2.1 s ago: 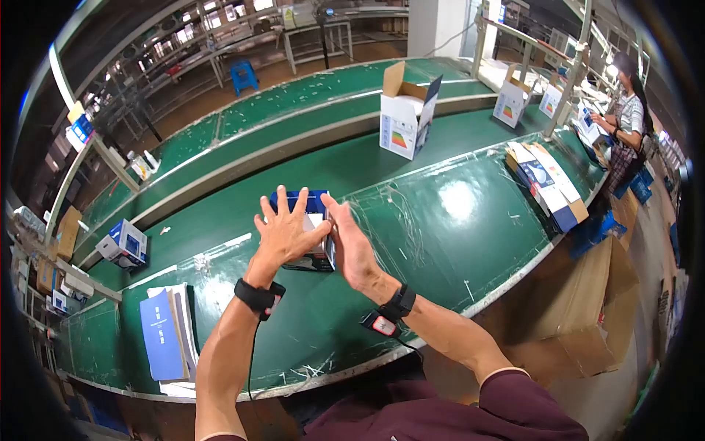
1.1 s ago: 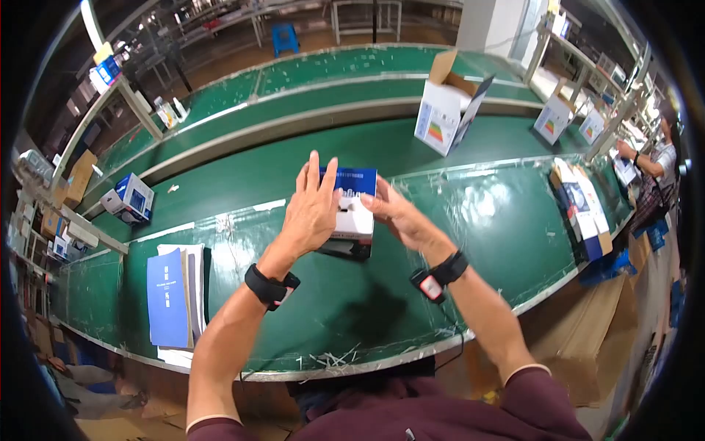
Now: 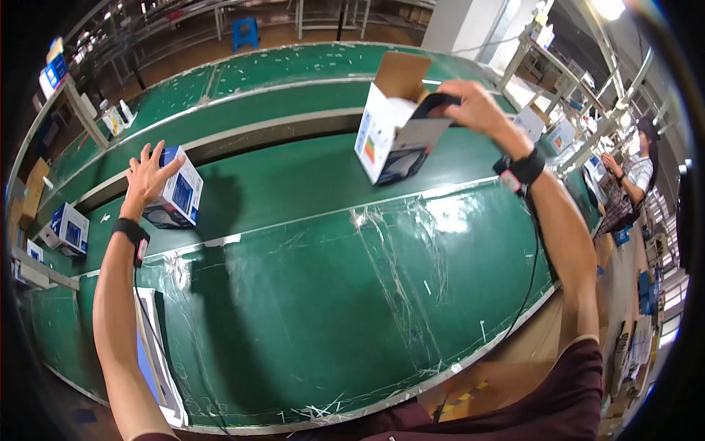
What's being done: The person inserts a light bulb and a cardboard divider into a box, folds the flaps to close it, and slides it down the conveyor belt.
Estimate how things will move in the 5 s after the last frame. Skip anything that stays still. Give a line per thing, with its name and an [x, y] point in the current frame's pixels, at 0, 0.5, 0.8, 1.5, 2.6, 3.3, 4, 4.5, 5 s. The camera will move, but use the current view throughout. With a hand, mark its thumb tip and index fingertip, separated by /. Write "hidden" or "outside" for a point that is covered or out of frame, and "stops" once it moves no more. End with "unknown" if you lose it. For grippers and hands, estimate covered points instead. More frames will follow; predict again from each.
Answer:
blue and white light bulb box: [174, 190] [75, 237] stops
blue and white light bulb box: [397, 130] [391, 296] [394, 342] [394, 331] [367, 323] [342, 330] [369, 322] [346, 318] [370, 358]
left hand: [180, 164]/[161, 143] [355, 203]/[379, 203] [421, 271]/[418, 284] [407, 269]/[407, 261] [371, 330]/[351, 275] [378, 313]/[369, 310] [350, 346]/[364, 343] [368, 337]/[367, 315] [347, 348]/[365, 295]
right hand: [438, 114]/[435, 103] [415, 273]/[408, 255] [433, 292]/[433, 280] [434, 291]/[429, 269] [381, 330]/[368, 267] [406, 320]/[396, 313] [398, 261]/[390, 216] [459, 183]/[429, 169] [379, 319]/[343, 278]

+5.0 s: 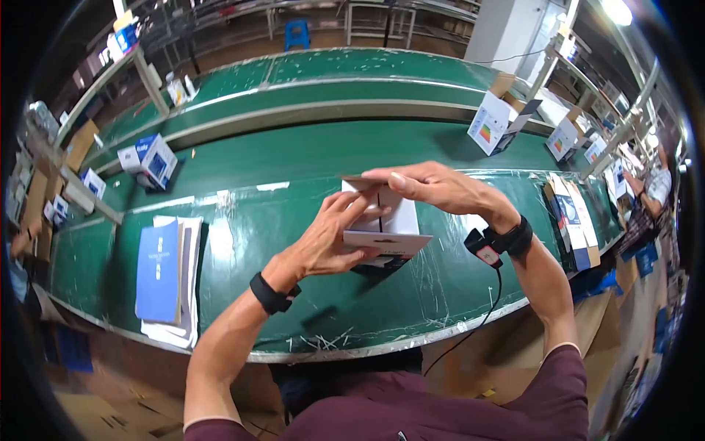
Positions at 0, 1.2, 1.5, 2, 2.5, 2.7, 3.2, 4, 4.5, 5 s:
blue and white light bulb box: [383, 226] [387, 222] [350, 217] [302, 183] [220, 154] [216, 146] [154, 155] stops
blue and white light bulb box: [498, 119] [498, 119] [498, 119] [498, 119] [457, 110] [439, 115] [397, 185] [408, 197] [418, 183] [396, 203]
left hand: [367, 256]/[386, 206] [355, 219]/[352, 199] [373, 193]/[345, 161] [313, 178]/[302, 134] [226, 136]/[213, 121] [221, 122]/[200, 109] [414, 164]/[412, 182] [413, 179]/[410, 182] [292, 127]/[272, 95] [376, 222]/[378, 210]
right hand: [391, 186]/[371, 181] [404, 216]/[404, 184] [374, 194]/[364, 173] [437, 145]/[443, 112] [484, 99]/[481, 90] [459, 105]/[458, 96] [428, 177]/[430, 164] [425, 193]/[420, 146] [427, 151]/[431, 140] [418, 226]/[407, 201]

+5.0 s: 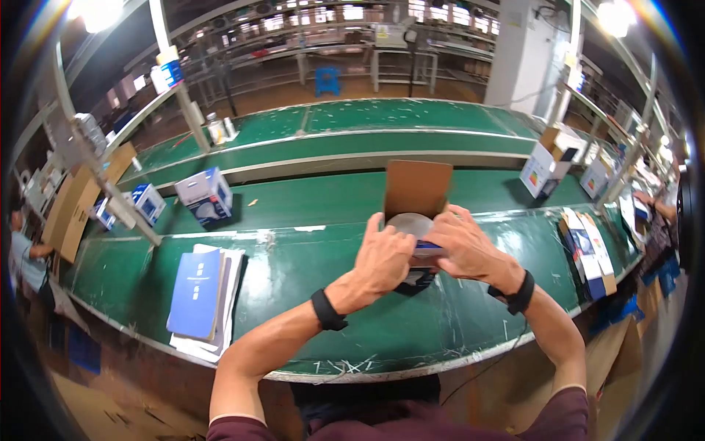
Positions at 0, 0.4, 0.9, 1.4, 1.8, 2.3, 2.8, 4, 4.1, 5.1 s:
blue and white light bulb box: [415, 243] [420, 245] [415, 249] [428, 251] [423, 243] [417, 244] [413, 252] [397, 243] [399, 241] [259, 186]
blue and white light bulb box: [549, 165] [549, 165] [549, 165] [549, 165] [549, 165] [549, 165] [549, 165] [549, 165] [549, 165] [459, 179]
left hand: [399, 260]/[402, 250] [405, 270]/[403, 259] [405, 281]/[404, 267] [400, 290]/[411, 281] [394, 285]/[402, 240] [399, 303]/[416, 272] [396, 290]/[398, 250] [410, 236]/[384, 203] [418, 246]/[388, 205] [263, 156]/[240, 144]
right hand: [435, 263]/[426, 242] [441, 259]/[436, 256] [444, 270]/[434, 266] [430, 252]/[429, 216] [420, 252]/[426, 218] [421, 251]/[426, 220] [415, 266]/[405, 245] [433, 223]/[413, 213] [438, 221]/[411, 214] [474, 159]/[480, 149]

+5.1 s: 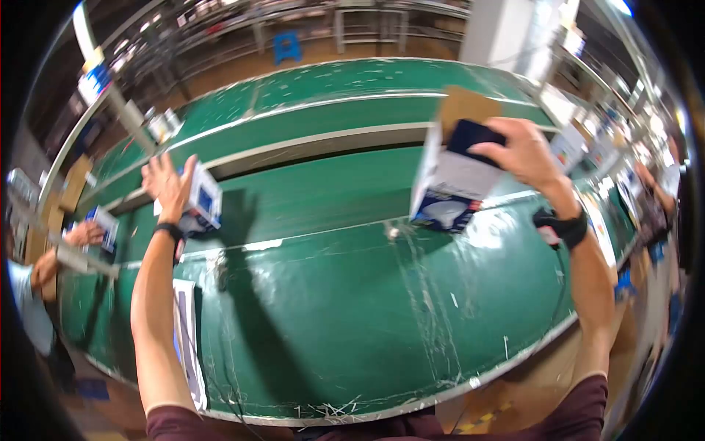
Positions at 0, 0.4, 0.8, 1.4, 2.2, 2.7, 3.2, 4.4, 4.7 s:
blue and white light bulb box: [196, 198] [128, 247] stops
blue and white light bulb box: [454, 173] [448, 278] [457, 300] [442, 309] [497, 320] [434, 317] [466, 298] [407, 342] [411, 348]
left hand: [193, 161]/[165, 152] [428, 224]/[447, 221] [462, 251]/[460, 251] [453, 260]/[451, 265] [250, 183]/[240, 162] [417, 300]/[414, 285] [406, 303]/[409, 294] [358, 339]/[370, 305] [355, 341]/[358, 299]
right hand: [478, 148]/[484, 132] [458, 251]/[464, 234] [469, 255]/[478, 237] [481, 276]/[475, 222] [463, 232]/[464, 214] [439, 298]/[434, 273] [447, 299]/[459, 290] [404, 336]/[391, 305] [415, 355]/[398, 317]

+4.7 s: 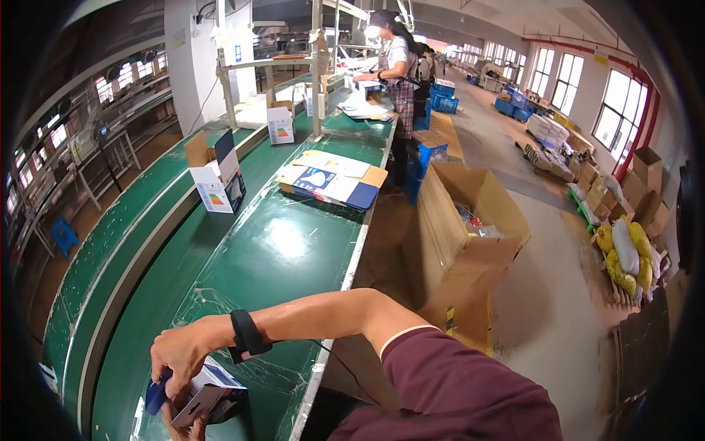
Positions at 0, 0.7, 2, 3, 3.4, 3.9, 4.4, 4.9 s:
blue and white light bulb box: [198, 395] [190, 388] [114, 415] hidden hidden hidden hidden hidden
blue and white light bulb box: [217, 176] [217, 176] [217, 176] [175, 342] [171, 344] [174, 346] [174, 343] [180, 331]
left hand: [199, 415]/[172, 391] [198, 422]/[188, 407] [93, 394]/[79, 391] [127, 340]/[145, 336] [138, 346]/[148, 342] [161, 342]/[160, 337] [132, 361]/[132, 348] [170, 374]/[126, 353]
right hand: [177, 397]/[165, 384] [231, 412]/[212, 401] [194, 173]/[174, 160] [151, 344]/[136, 337] [152, 343]/[140, 337] [157, 344]/[129, 335] [146, 355]/[136, 347] [129, 331]/[126, 329]

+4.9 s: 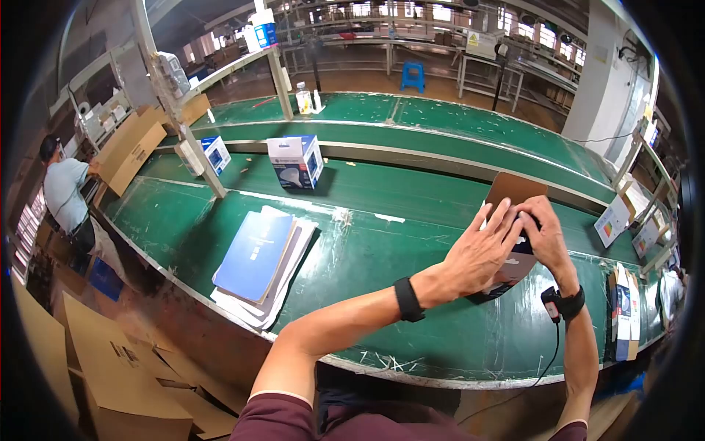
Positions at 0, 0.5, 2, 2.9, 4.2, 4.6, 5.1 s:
blue and white light bulb box: [504, 251] [503, 259] [502, 278] [499, 276] [371, 181] [360, 170] [410, 156]
blue and white light bulb box: [615, 218] [615, 218] [615, 218] [615, 218] [615, 218] [570, 194] [537, 225]
left hand: [507, 269]/[516, 222] [489, 276]/[493, 270] [467, 310]/[482, 282] [470, 312]/[480, 287] [377, 167]/[368, 146] [371, 154]/[353, 141] [487, 180]/[496, 177]
right hand: [524, 216]/[521, 212] [512, 284]/[515, 269] [506, 293]/[495, 259] [490, 330]/[485, 303] [601, 206]/[610, 184] [595, 190]/[597, 182] [535, 233]/[542, 223]

